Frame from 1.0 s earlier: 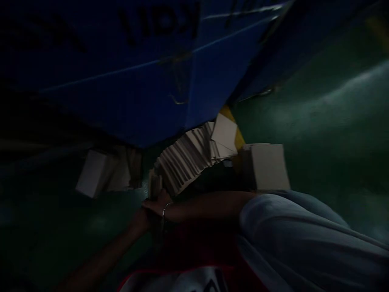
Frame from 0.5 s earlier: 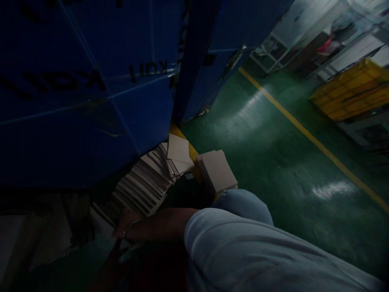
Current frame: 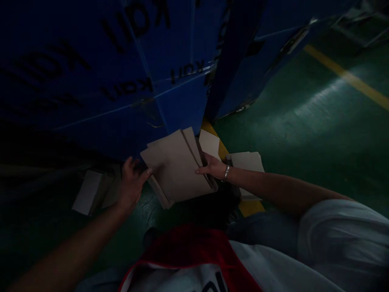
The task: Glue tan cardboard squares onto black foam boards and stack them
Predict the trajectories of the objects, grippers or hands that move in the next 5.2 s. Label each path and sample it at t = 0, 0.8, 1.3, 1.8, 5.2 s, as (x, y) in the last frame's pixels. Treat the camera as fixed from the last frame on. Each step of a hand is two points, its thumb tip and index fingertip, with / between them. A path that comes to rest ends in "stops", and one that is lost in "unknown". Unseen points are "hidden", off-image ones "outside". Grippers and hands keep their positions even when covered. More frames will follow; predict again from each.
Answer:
bundle of tan cardboard squares: hidden (205, 185) (241, 177) (281, 196) hidden
bundle of tan cardboard squares: (88, 192) (88, 192) hidden hidden (93, 199)
left hand: (153, 172)/(139, 157) (210, 186)/(201, 175) (252, 165)/(245, 164) (280, 183)/(293, 176) (97, 231)/(92, 221)

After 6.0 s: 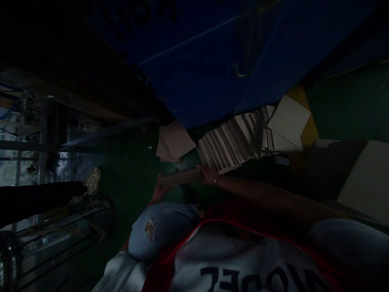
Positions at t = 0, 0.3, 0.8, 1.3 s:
bundle of tan cardboard squares: (181, 177) (179, 175) (199, 172) (326, 173)
right hand: (199, 185)/(194, 168) (197, 183)/(195, 170) (217, 160)/(217, 160) outside/(370, 182)

